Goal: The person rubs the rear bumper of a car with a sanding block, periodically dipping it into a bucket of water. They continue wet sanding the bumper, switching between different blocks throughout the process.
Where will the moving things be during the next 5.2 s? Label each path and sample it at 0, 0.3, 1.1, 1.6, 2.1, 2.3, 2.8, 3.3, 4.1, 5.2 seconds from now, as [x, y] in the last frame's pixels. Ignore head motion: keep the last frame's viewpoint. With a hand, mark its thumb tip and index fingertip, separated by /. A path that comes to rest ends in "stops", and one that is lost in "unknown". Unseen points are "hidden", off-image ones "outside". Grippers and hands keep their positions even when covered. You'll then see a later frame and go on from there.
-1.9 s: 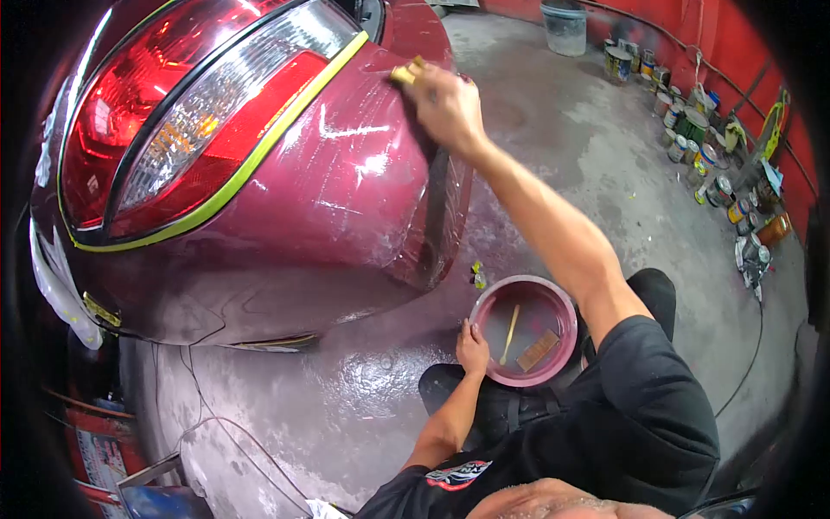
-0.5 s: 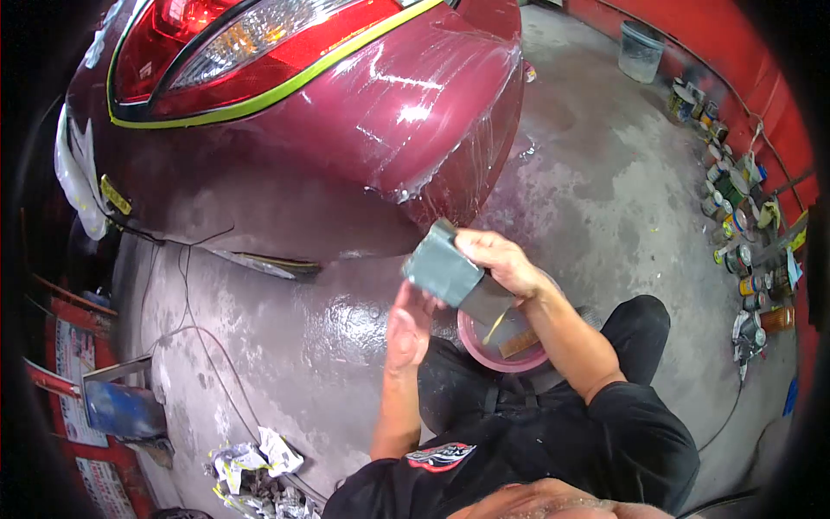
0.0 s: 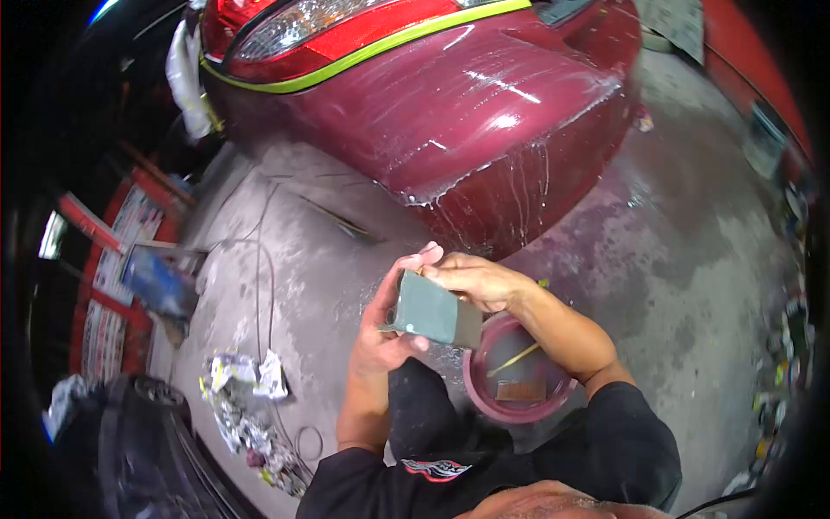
yellow sanding pad wrapped in grey-green sandpaper: [425, 309] [489, 290] [528, 96] [522, 141] [471, 174] [514, 83] [512, 36] [464, 73] [479, 56] [513, 37]
dark flat rubber block: [467, 326] [530, 301] hidden hidden hidden hidden hidden hidden hidden hidden
left hand: [431, 340]/[409, 245] [506, 298]/[439, 256] [508, 115]/[542, 89] [495, 148]/[530, 132] [458, 179]/[490, 149] [501, 104]/[525, 73] [496, 45]/[504, 32] [448, 87]/[468, 58] [462, 65]/[483, 44] [489, 62]/[513, 37]
right hand: [424, 257]/[406, 282] [506, 234]/[498, 221] [554, 185]/[589, 159] [559, 177]/[589, 157] [564, 176]/[590, 159] [563, 175]/[590, 159] [565, 173]/[591, 158] [569, 174]/[591, 157] stops

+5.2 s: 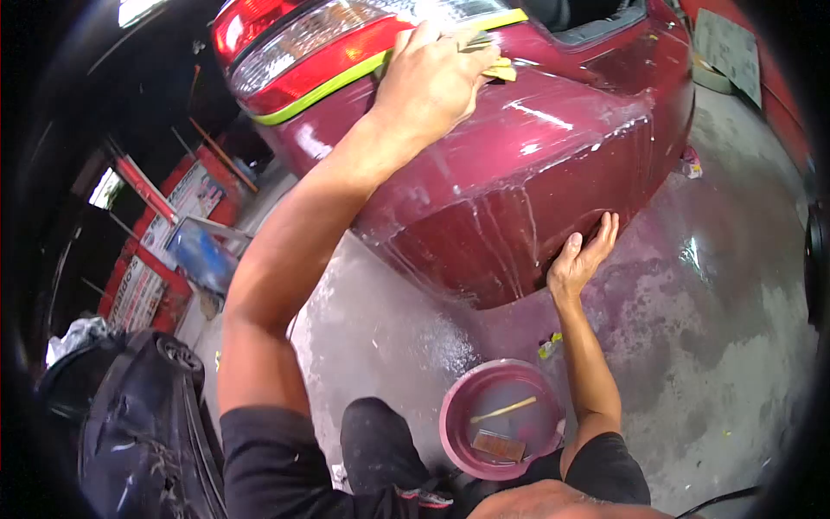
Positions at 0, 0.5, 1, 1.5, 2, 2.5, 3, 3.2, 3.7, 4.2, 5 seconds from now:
yellow sanding pad wrapped in grey-green sandpaper: [486, 57] [536, 56] [432, 102] [385, 136] [393, 153] [446, 194] [489, 403] [501, 421] [494, 393] [486, 404] [487, 387]
dark flat rubber block: hidden hidden hidden hidden hidden hidden [499, 428] hidden hidden hidden [579, 114]
left hand: [458, 90]/[486, 57] [521, 62]/[530, 54] [423, 117]/[442, 87] [383, 151]/[399, 119] [394, 172]/[413, 140] [437, 213]/[464, 178] [498, 391]/[501, 379] [508, 404]/[507, 407] [477, 383]/[489, 382] [490, 406]/[482, 382] [476, 385]/[474, 377]
right hand: [575, 231]/[609, 212] [575, 228]/[609, 211] [577, 227]/[611, 211] [578, 228]/[611, 212] [577, 227]/[610, 211] [579, 219]/[612, 206] [486, 422]/[498, 387] [490, 441]/[501, 412] [483, 411]/[492, 379] [486, 405]/[485, 393] [566, 134]/[558, 86]

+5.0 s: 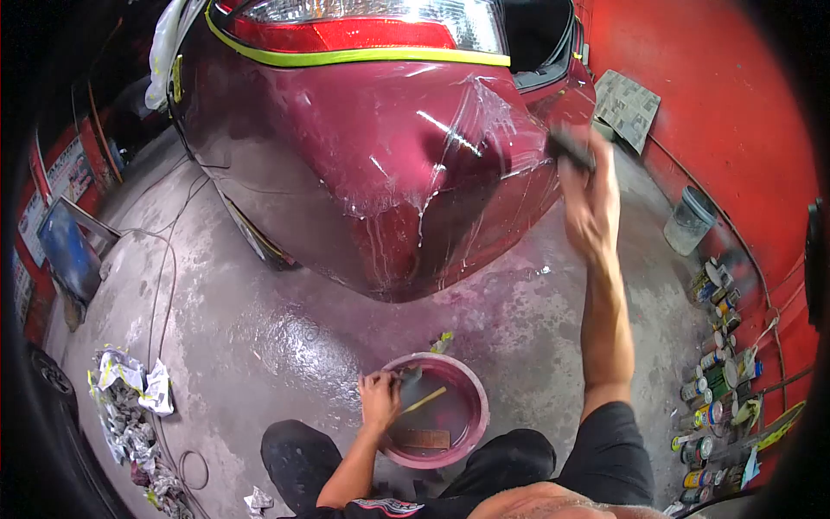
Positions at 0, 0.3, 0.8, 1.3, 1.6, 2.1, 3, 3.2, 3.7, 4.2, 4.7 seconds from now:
yellow sanding pad wrapped in grey-green sandpaper: [407, 380] [404, 373] [408, 376] [408, 378] [406, 378] [407, 374] [408, 372] [408, 375] [410, 374] [437, 363] [430, 363]
dark flat rubber block: [571, 148] [455, 57] [552, 205] [432, 100] [501, 239] [375, 100] [263, 134] [375, 260] [327, 106] [469, 351] [440, 353]
left hand: [397, 379]/[391, 373] [394, 374]/[388, 367] [398, 369]/[395, 362] [398, 380]/[402, 374] [396, 377]/[406, 368] [396, 376]/[397, 374] [398, 371]/[403, 367] [398, 372]/[403, 367] [401, 371]/[406, 361] [420, 362]/[425, 351] [424, 357]/[428, 346]
right hand: [560, 157]/[560, 128] [487, 72]/[468, 49] [566, 209]/[556, 191] [464, 106]/[439, 84] [523, 239]/[506, 223] [411, 102]/[371, 83] [294, 125]/[259, 126] [404, 281]/[367, 271] [360, 106]/[326, 94] [468, 343]/[467, 337] [441, 363]/[437, 335]

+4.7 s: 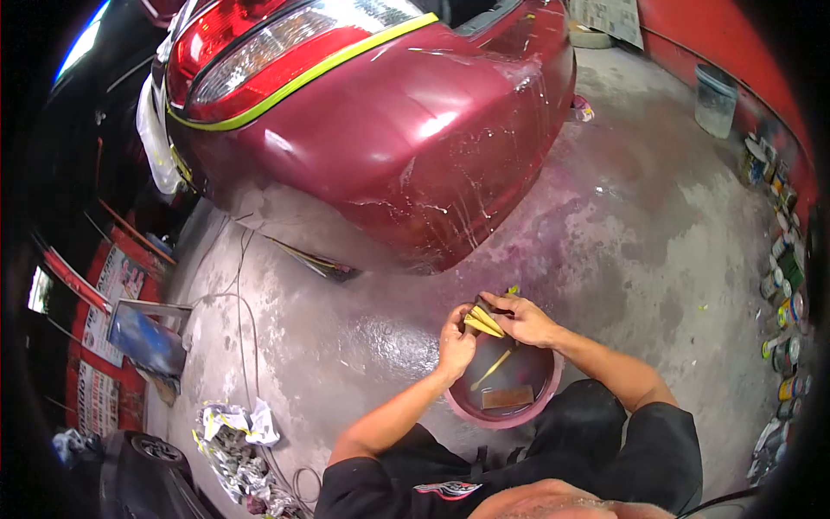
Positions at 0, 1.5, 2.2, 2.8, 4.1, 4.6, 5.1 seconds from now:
yellow sanding pad wrapped in grey-green sandpaper: [484, 320] hidden [440, 279] [324, 191] [320, 203] [277, 152] [316, 178]
dark flat rubber block: [490, 308] hidden [441, 262] [322, 172] [320, 188] [272, 140] [311, 166]
left hand: [476, 316]/[478, 304] [478, 319]/[470, 313] [462, 338]/[455, 339] [453, 338]/[449, 340] [450, 340]/[446, 344] stops
right hand: [492, 317]/[484, 291] [513, 373]/[507, 370] [447, 289]/[438, 258] [342, 198]/[305, 178] [330, 200]/[303, 181] [297, 159]/[265, 146] [337, 179]/[299, 167]

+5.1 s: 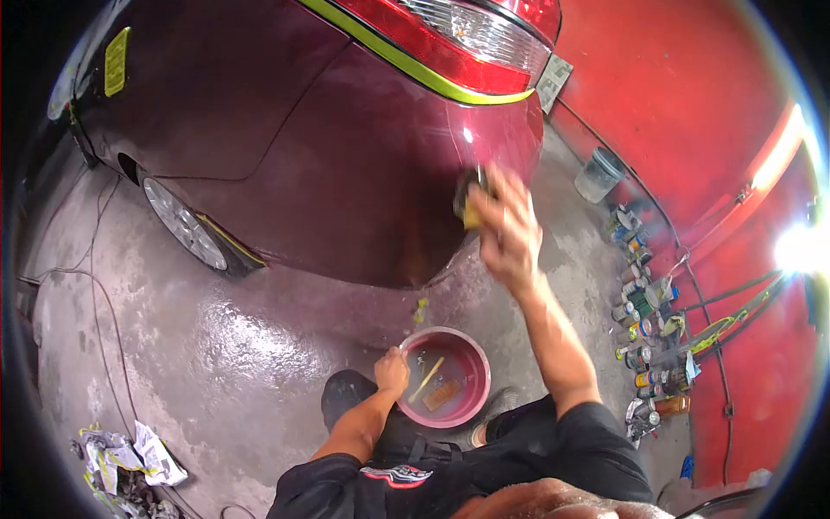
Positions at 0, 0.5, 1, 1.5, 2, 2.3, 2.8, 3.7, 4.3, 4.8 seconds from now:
yellow sanding pad wrapped in grey-green sandpaper: [473, 204] [472, 199] [461, 207] [509, 191] [545, 155] [526, 175] [542, 135] [535, 147] [541, 160] [542, 144]
dark flat rubber block: [468, 187] [472, 182] [463, 190] [504, 182] [517, 172] [524, 167] hidden hidden hidden hidden
right hand: [486, 212]/[472, 187] [469, 211]/[467, 187] [470, 220]/[468, 192] [503, 202]/[520, 182] [538, 168]/[537, 159] [523, 184]/[532, 169] [545, 141]/[546, 134] [530, 161]/[531, 149] [534, 168]/[541, 157] [539, 150]/[541, 146]

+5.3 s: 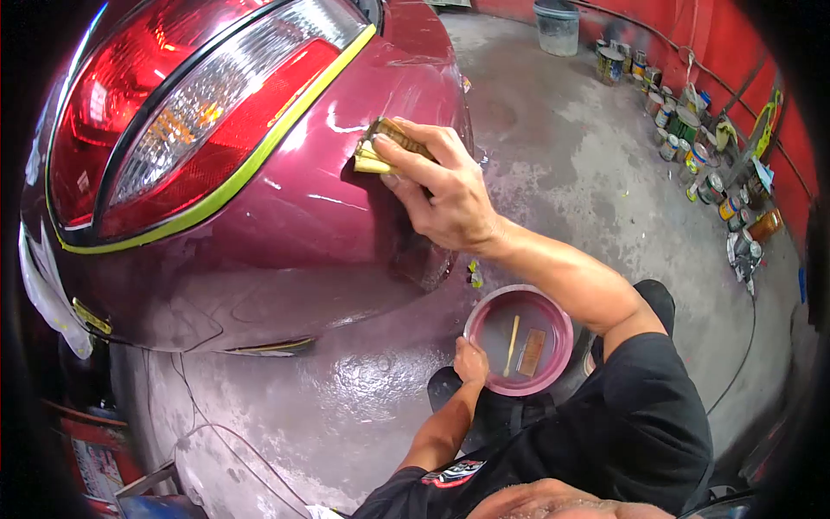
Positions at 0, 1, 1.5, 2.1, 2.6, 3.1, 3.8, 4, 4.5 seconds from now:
yellow sanding pad wrapped in grey-green sandpaper: [377, 152] [450, 85] [391, 214] [410, 49] [347, 322] [463, 366] [515, 318] [523, 309] [362, 138]
dark flat rubber block: [373, 134] [381, 175] [385, 196] [355, 254] [329, 309] [506, 351] hidden hidden hidden
left hand: [473, 333]/[467, 340] [473, 336]/[467, 341] [475, 335]/[469, 340] [473, 335]/[466, 342] [469, 336]/[460, 325] [480, 395]/[426, 328] [526, 343]/[511, 348] [537, 307]/[516, 302] [363, 168]/[358, 111]
right hand: [395, 161]/[382, 143] [442, 113]/[443, 105] [403, 230]/[395, 211] [413, 45]/[419, 49] [371, 338]/[344, 319] [439, 327]/[431, 356] [484, 316]/[475, 309] [492, 313]/[481, 308] [468, 322]/[463, 315]

